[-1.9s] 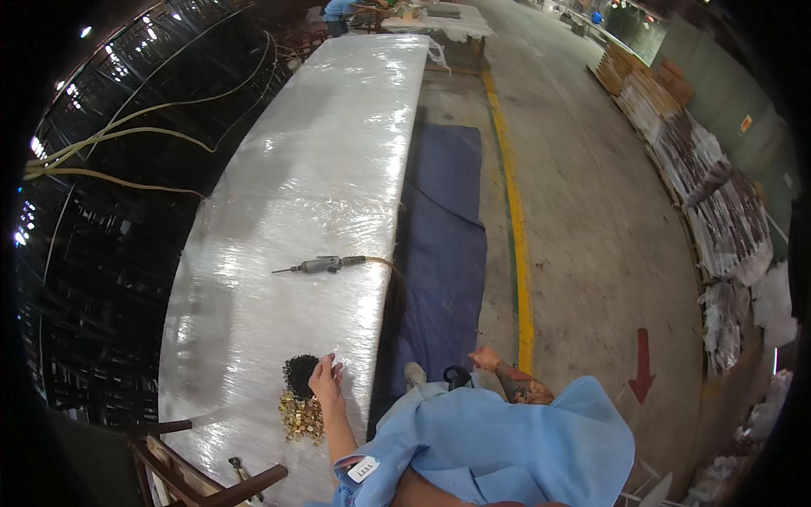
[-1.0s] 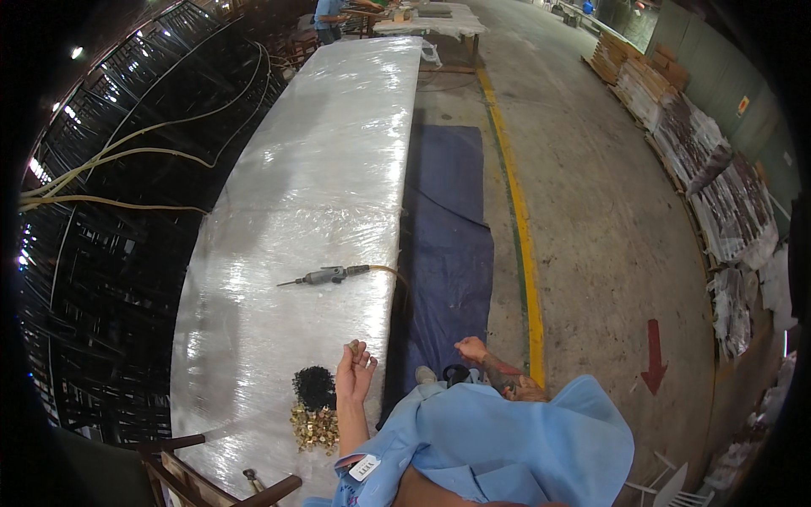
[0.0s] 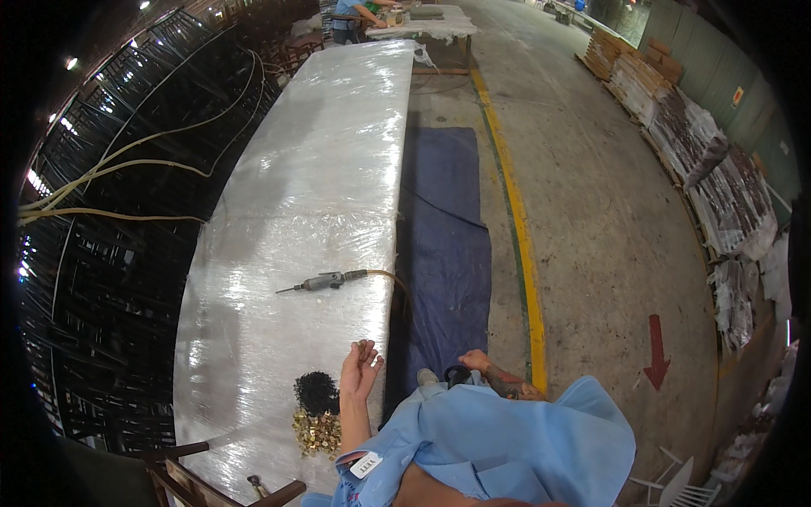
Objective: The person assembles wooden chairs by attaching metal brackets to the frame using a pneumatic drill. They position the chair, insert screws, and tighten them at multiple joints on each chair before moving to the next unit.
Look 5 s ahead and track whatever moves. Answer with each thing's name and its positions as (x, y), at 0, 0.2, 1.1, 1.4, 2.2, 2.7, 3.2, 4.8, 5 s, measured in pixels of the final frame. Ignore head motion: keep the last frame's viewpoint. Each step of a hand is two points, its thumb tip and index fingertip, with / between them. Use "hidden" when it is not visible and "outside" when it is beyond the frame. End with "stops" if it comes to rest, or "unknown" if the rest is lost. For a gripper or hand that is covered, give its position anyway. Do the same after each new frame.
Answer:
left hand: (351, 345)/(364, 343) (353, 341)/(366, 341) (347, 353)/(360, 349) (319, 366)/(326, 362) (307, 412)/(312, 407) (312, 426)/(316, 425) (316, 431)/(317, 430) (281, 431)/(277, 431) (286, 430)/(284, 436)
right hand: (457, 358)/(461, 361) (456, 357)/(460, 360) (459, 360)/(463, 363) (471, 358)/(469, 360) (459, 356)/(464, 359) (461, 358)/(464, 361) (463, 358)/(465, 361) (507, 346)/(509, 347) (475, 323)/(478, 324)

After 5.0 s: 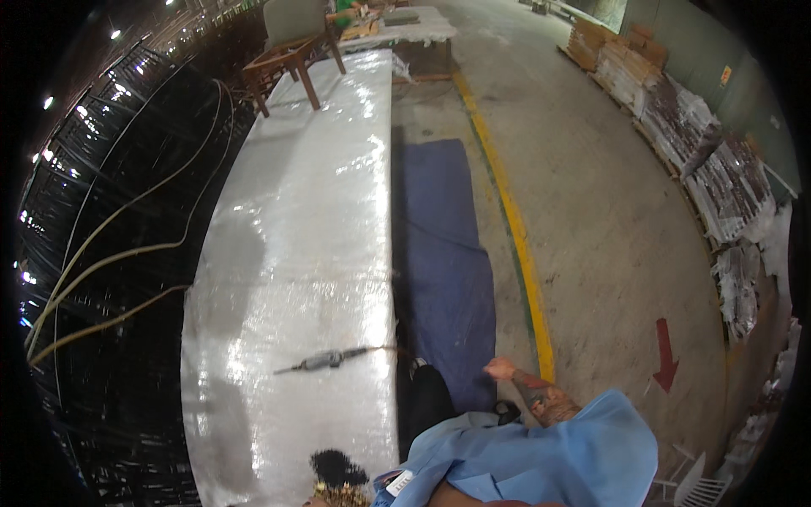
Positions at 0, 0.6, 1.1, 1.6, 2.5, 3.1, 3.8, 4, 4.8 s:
wooden chair with grey padded backrest: (294, 51) (294, 51) (294, 51) (294, 51) (305, 55) (295, 67) (337, 40) (341, 32) (200, 233)
left hand: (308, 493)/(307, 497) (342, 197)/(342, 198) (378, 127)/(379, 132) (278, 66)/(277, 74) (300, 68)/(299, 78) (278, 82)/(269, 88) (369, 71)/(357, 73) (399, 70)/(386, 71) (553, 305)/(547, 339)
right hand: (487, 371)/(490, 371) (506, 279)/(504, 287) (502, 257)/(507, 258) (481, 129)/(481, 134) (390, 35)/(393, 37) (345, 51)/(348, 51) (404, 50)/(400, 53) (410, 58)/(405, 61) (339, 206)/(343, 216)

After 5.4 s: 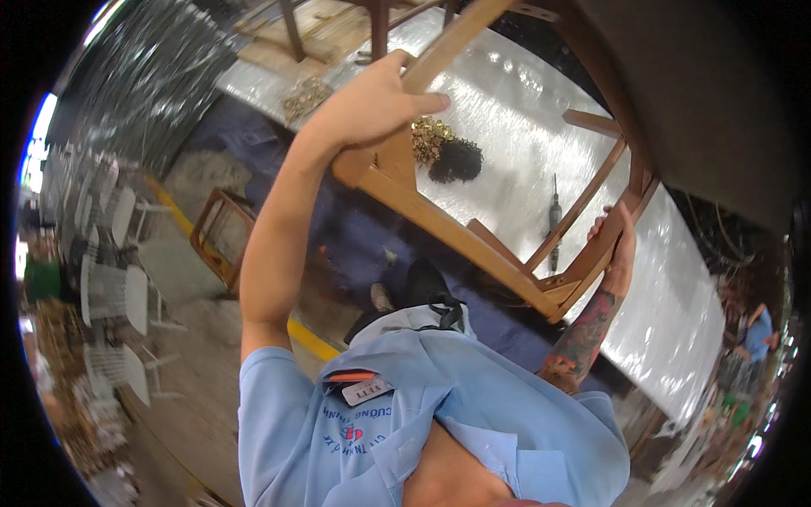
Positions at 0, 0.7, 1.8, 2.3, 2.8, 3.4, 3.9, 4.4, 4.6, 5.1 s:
wooden chair with grey padded backrest: (596, 82) (503, 34) (513, 87) (517, 85) (519, 65) (502, 23) (518, 47) (521, 59) stops
small brass bracket: hidden hidden hidden hidden hidden hidden hidden (433, 43) (444, 43) (536, 63)
left hand: (443, 109)/(412, 72) (394, 42)/(392, 50) (418, 165)/(410, 165) (415, 164)/(409, 164) (415, 157)/(411, 157) (347, 154)/(351, 159) (384, 67)/(389, 72) (429, 39)/(431, 37) (440, 42)/(444, 41) (440, 21)/(449, 25)
right hand: (620, 206)/(607, 210) (569, 107)/(559, 119) (592, 125)/(572, 128) (591, 124)/(571, 129) (590, 123)/(572, 134) (512, 60)/(529, 55) (413, 126)/(424, 114) (447, 40)/(451, 40) (446, 39)/(444, 43) (539, 60)/(542, 63)

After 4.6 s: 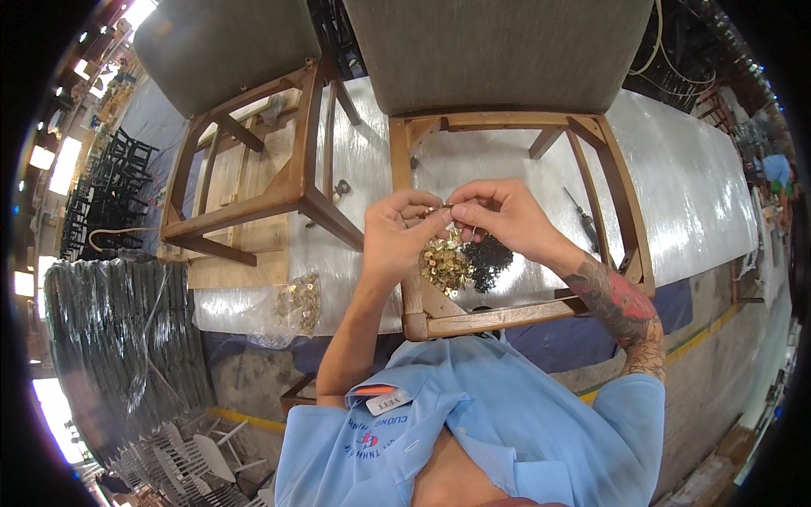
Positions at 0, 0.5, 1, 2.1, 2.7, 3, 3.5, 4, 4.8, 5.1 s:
grey pneumatic screwdriver: (589, 231) (589, 231) (589, 231) (589, 231) (589, 231) (589, 231) (589, 231) (589, 231) (608, 253) (661, 284)
small brass bracket: (447, 207) (514, 113) stops
small brass bracket: hidden (406, 167) (435, 163) (400, 115) stops
small brass bracket: hidden (424, 172) (450, 162) (557, 125) (602, 126) (600, 115) (600, 119) (600, 119) hidden hidden
left hand: (446, 214)/(441, 200) (415, 175)/(421, 164) (446, 169)/(440, 157) (392, 120)/(376, 120) (388, 118)/(383, 124) (350, 149)/(366, 155) (396, 353)/(393, 360) (497, 274)/(493, 259) (491, 243)/(489, 247) (499, 241)/(497, 245)
right hand: (457, 212)/(449, 209) (518, 111)/(519, 109) (466, 163)/(467, 153) (561, 131)/(559, 127) (608, 130)/(608, 126) (599, 115)/(605, 119) (608, 117)/(603, 126) (599, 241)/(603, 243) (604, 288)/(608, 287) (658, 314)/(655, 305)

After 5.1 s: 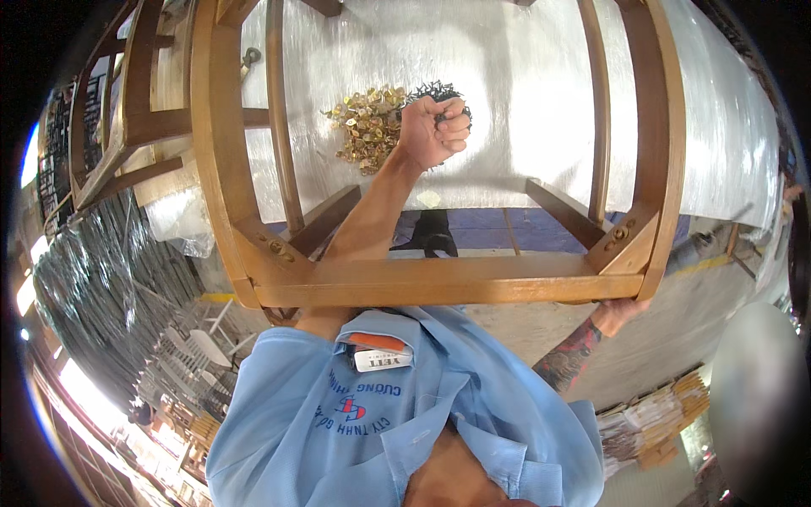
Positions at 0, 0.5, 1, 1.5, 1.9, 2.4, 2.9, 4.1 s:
grey pneumatic screwdriver: (672, 262) (587, 414) (509, 393) (490, 370) (497, 404) (405, 415) (511, 393) (248, 303)
handful of black screws: (438, 122) (452, 115) hidden hidden hidden (463, 242) (474, 387) (201, 59)
left hand: (445, 108)/(442, 113) (443, 99)/(463, 102) (467, 114)/(473, 112) (443, 119)/(437, 97) (437, 125)/(431, 116) (485, 237)/(482, 242) (503, 376)/(491, 391) (175, 38)/(211, 36)
right hand: (652, 276)/(652, 258) (574, 425)/(598, 388) (506, 402)/(510, 376) (500, 377)/(484, 359) (507, 411)/(498, 390) (407, 410)/(394, 413) (513, 410)/(508, 373) (261, 359)/(287, 251)

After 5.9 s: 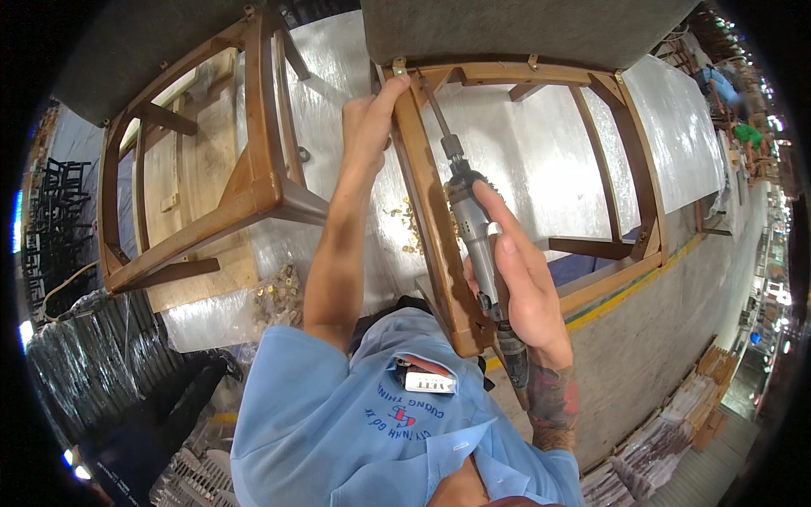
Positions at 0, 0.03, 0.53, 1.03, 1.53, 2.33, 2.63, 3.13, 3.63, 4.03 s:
grey pneumatic screwdriver: (476, 234) (474, 230) (462, 206) (459, 203) (449, 191) (449, 188) (451, 193) (545, 264) (645, 282) (655, 270)
handful of black screws: hidden hidden hidden hidden hidden hidden hidden (339, 189) (528, 161) (598, 160)
left hand: (401, 79)/(401, 111) (401, 79)/(402, 108) (398, 79)/(398, 110) (399, 79)/(401, 109) (398, 77)/(401, 105) (402, 78)/(405, 105) (395, 76)/(406, 95) (325, 176)/(335, 166) (545, 123)/(532, 137) (613, 146)/(607, 141)
right hand: (508, 232)/(483, 194) (505, 227)/(480, 189) (482, 207)/(460, 174) (479, 187)/(442, 188) (461, 174)/(432, 176) (459, 170)/(431, 170) (464, 168)/(435, 167) (586, 262)/(551, 260) (661, 292)/(636, 292) (664, 275)/(651, 276)

